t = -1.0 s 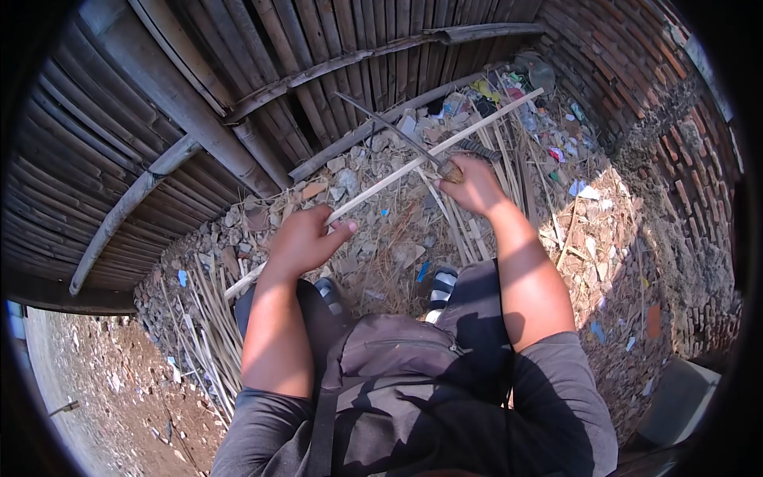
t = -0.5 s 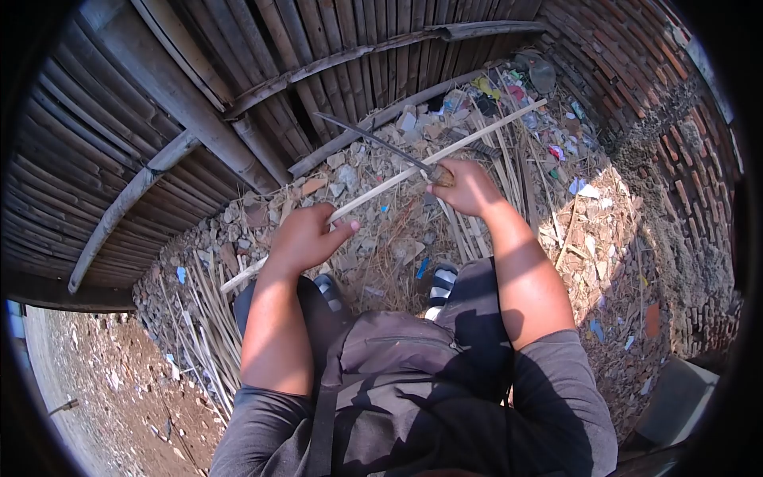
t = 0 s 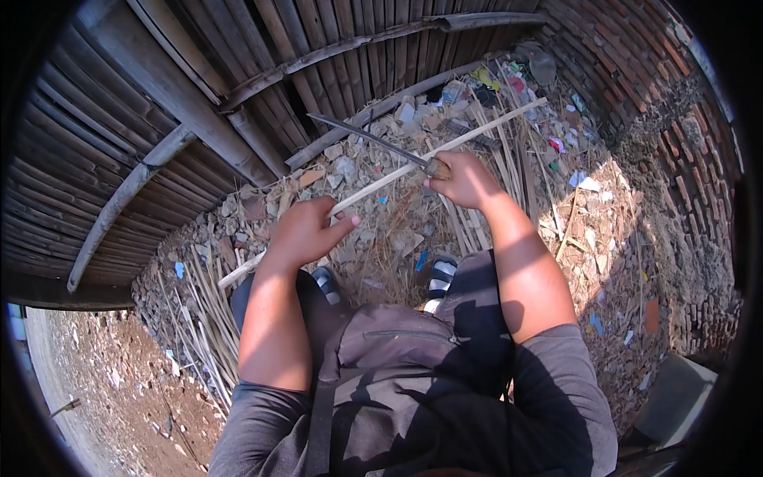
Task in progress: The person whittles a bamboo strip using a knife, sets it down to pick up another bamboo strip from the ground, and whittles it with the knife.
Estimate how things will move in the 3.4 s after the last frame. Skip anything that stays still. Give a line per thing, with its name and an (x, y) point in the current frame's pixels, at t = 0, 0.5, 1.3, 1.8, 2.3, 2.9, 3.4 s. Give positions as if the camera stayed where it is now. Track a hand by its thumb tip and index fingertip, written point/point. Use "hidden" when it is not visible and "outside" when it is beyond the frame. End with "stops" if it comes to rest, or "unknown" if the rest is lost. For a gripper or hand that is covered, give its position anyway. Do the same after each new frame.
long pale bamboo strip: (383, 181) (381, 182) (380, 183) (381, 183) (388, 171) (389, 164) (384, 164)
long knife with wooden handle: (380, 142) (381, 144) (381, 142) (381, 142) (381, 134) (370, 145) (422, 98)
right hand: (426, 183)/(432, 162) (427, 184)/(432, 162) (426, 184)/(432, 162) (428, 185)/(435, 161) (430, 176)/(438, 156) (425, 182)/(437, 163) (451, 159)/(464, 146)

